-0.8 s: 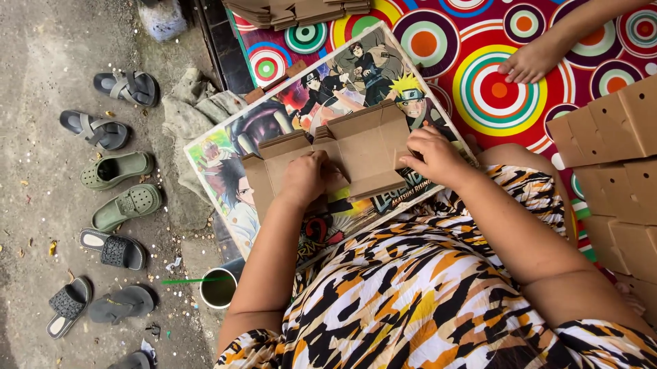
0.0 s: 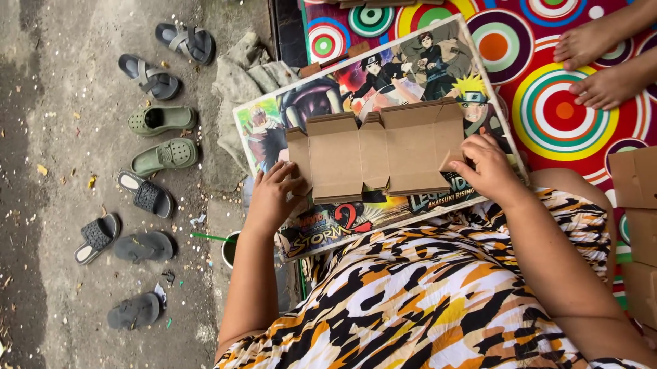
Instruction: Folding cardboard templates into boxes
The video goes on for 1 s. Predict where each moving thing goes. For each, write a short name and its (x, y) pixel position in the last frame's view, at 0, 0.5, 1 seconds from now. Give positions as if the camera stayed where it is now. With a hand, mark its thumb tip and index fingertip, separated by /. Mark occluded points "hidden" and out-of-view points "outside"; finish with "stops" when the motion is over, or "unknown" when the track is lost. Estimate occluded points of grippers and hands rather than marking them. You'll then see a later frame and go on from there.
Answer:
left hand: (300, 201)/(303, 182) (306, 172)/(297, 170) (368, 186)/(362, 151)
right hand: (451, 160)/(468, 164) (449, 163)/(466, 164) (446, 175)/(447, 173)

